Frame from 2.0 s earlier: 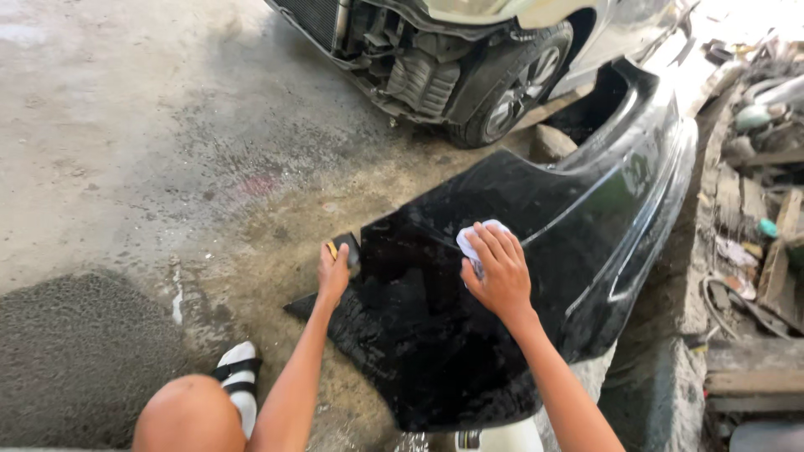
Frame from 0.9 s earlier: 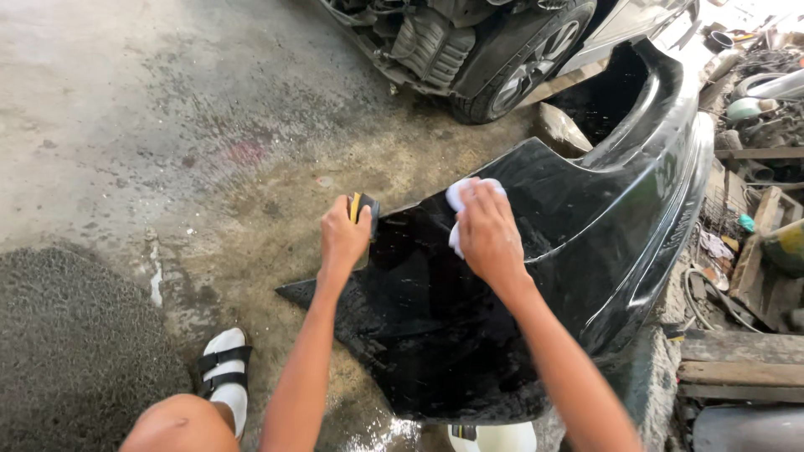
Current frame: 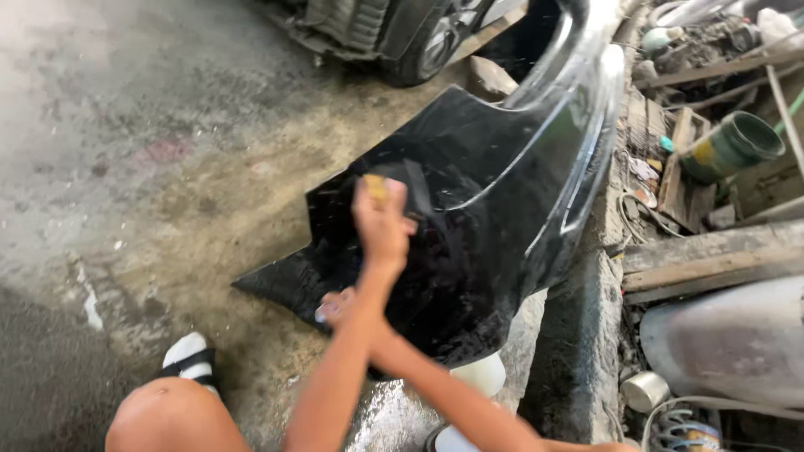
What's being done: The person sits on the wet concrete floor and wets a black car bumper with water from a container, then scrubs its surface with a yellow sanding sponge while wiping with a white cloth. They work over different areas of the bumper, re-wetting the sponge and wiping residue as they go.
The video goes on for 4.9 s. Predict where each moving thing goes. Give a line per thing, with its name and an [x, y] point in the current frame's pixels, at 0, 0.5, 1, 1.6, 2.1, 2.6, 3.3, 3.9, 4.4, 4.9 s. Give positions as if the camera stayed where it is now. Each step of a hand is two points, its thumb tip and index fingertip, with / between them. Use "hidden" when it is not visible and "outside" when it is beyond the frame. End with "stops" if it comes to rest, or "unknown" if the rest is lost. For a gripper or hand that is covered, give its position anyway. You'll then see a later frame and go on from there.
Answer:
white cloth: [327, 313] [453, 379] [484, 308] [532, 202] [443, 104] [432, 157] [510, 248] [466, 211] [508, 194] [508, 155]
yellow sanding sponge with black sandpaper: [381, 191] [452, 238] [348, 211] [438, 149] [426, 147] [385, 151] [379, 152] [381, 152] [385, 156] [479, 246]
left hand: [395, 184]/[389, 182] [465, 241]/[458, 234] [344, 203]/[342, 195] [439, 154]/[433, 140] [426, 160]/[418, 148] [395, 157]/[385, 144] [387, 157]/[377, 144] [389, 160]/[380, 149] [390, 162]/[381, 146] [479, 248]/[477, 236]
right hand: [328, 318]/[322, 312] [463, 381]/[446, 371] [440, 336]/[449, 319] [520, 203]/[543, 186] [438, 132]/[438, 121] [435, 187]/[430, 159] [485, 269]/[511, 235] [449, 243]/[460, 218] [493, 211]/[510, 187] [496, 176]/[504, 153]

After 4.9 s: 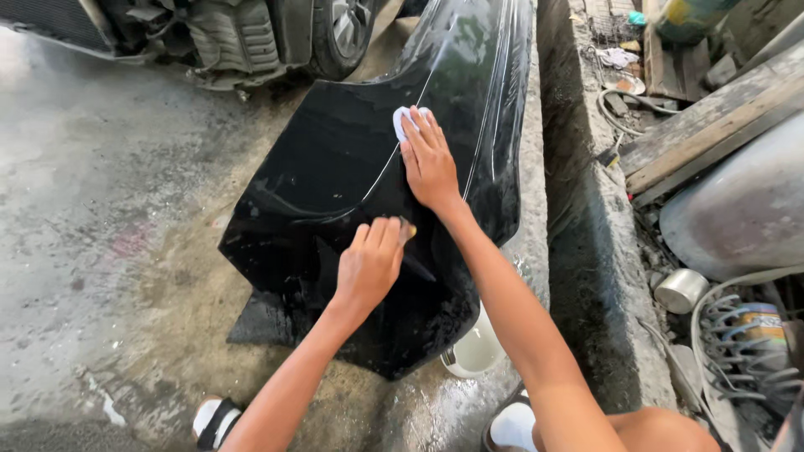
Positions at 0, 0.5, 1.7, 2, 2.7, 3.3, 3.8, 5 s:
white cloth: [411, 123] [431, 169] [433, 167] [436, 169] [441, 167] [443, 168] stops
yellow sanding sponge with black sandpaper: [402, 231] [438, 271] [364, 214] [343, 219] [300, 311] [354, 288] [368, 273] [298, 302]
left hand: [402, 233]/[397, 222] [436, 274]/[440, 269] [364, 221]/[366, 222] [346, 230]/[338, 224] [307, 301]/[302, 299] [352, 296]/[340, 286] [364, 289]/[357, 278] [308, 296]/[296, 296]
right hand: [408, 148]/[406, 122] [425, 191]/[424, 164] [429, 191]/[428, 164] [431, 191]/[433, 164] [438, 186]/[441, 161] [439, 186]/[441, 161] [439, 187]/[440, 165] [440, 190]/[443, 167]

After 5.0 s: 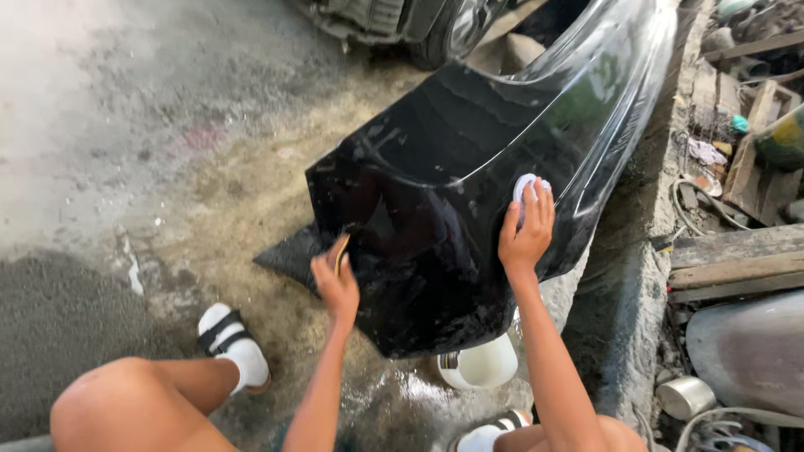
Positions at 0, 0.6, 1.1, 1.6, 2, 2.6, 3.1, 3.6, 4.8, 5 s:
white cloth: [529, 191] [531, 193] [506, 160] [434, 158] stops
yellow sanding sponge with black sandpaper: [340, 251] [367, 215] [351, 231] [381, 197] [361, 154] [348, 213] [345, 197] [360, 201] [365, 215] [359, 208]
left hand: [351, 250]/[341, 246] [368, 225]/[360, 220] [343, 232]/[343, 218] [373, 208]/[368, 181] [315, 173]/[301, 161] [316, 187]/[327, 174] [300, 198]/[311, 190] [355, 204]/[369, 212] [361, 212]/[362, 203] [361, 215]/[362, 198]
right hand: [517, 204]/[528, 185] [521, 205]/[531, 188] [504, 177]/[506, 158] [382, 207]/[392, 168] [380, 177]/[360, 152] [356, 220]/[340, 204] [349, 223]/[341, 210] [348, 218]/[353, 179] [362, 230]/[366, 197] [365, 219]/[358, 195]

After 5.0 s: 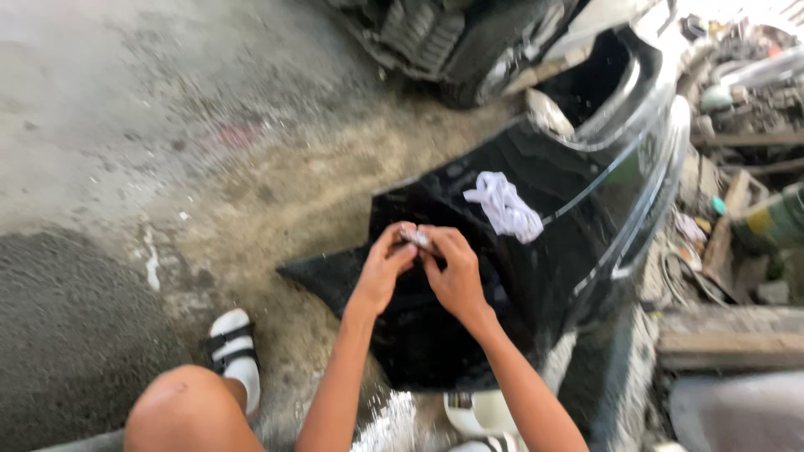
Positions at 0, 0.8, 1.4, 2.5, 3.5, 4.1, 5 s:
yellow sanding sponge with black sandpaper: [416, 240] [408, 227] [417, 206] [409, 240] [443, 277] [428, 274] [434, 220]
left hand: [413, 246]/[414, 229] [393, 232]/[392, 216] [372, 219]/[373, 209] [355, 211]/[377, 207] [429, 282]/[433, 264] [429, 279]/[429, 272] [372, 222]/[361, 200]
right hand: [424, 252]/[424, 229] [400, 254]/[406, 233] [408, 231]/[410, 217] [408, 265]/[405, 257] [432, 296]/[445, 280] [425, 301]/[432, 274] [426, 240]/[425, 231]

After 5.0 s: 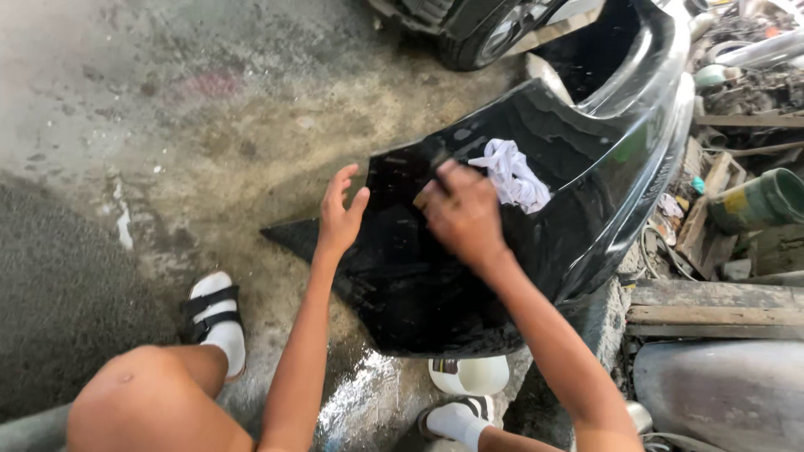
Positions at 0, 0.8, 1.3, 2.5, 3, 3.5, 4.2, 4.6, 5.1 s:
white cloth: [513, 175] [513, 175] [513, 175] [512, 184] [387, 212] [356, 207] [357, 208] [355, 211] [350, 213]
yellow sanding sponge with black sandpaper: [435, 187] [412, 176] [399, 251] [418, 231] [397, 250] [400, 237] [437, 239] [440, 235] [425, 263]
left hand: [367, 186]/[356, 162] [361, 184]/[371, 175] [358, 186]/[369, 179] [499, 200]/[520, 189] [389, 215]/[386, 201] [362, 193]/[352, 193] [366, 192]/[352, 196] stops
right hand: [425, 208]/[425, 198] [408, 205]/[406, 193] [401, 267]/[393, 255] [417, 249]/[413, 236] [402, 260]/[399, 255] [405, 255]/[407, 248] [433, 251]/[442, 241] [467, 237]/[481, 223] [428, 268]/[427, 259]

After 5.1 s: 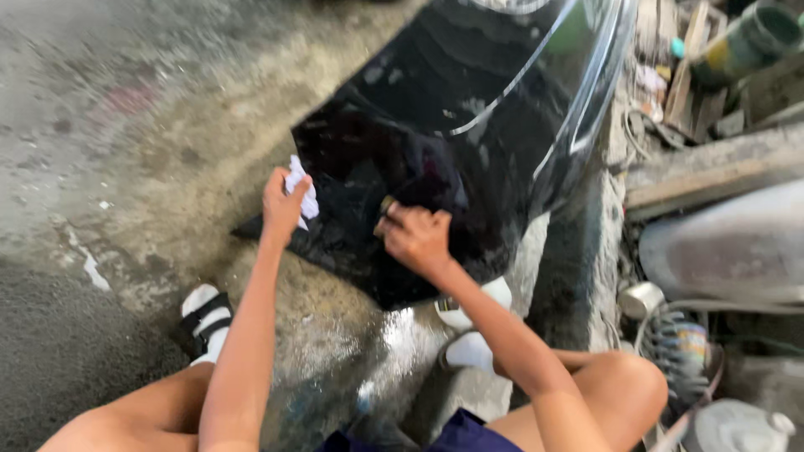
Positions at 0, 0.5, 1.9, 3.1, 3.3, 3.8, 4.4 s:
yellow sanding sponge with black sandpaper: [389, 217] [427, 212] [391, 212] [311, 132] [346, 98] [328, 102] [310, 138]
right hand: [395, 221]/[389, 213] [413, 230]/[419, 217] [387, 226]/[390, 218] [321, 148]/[312, 127] [323, 129]/[319, 104] [326, 124]/[320, 105] [318, 153]/[303, 145]

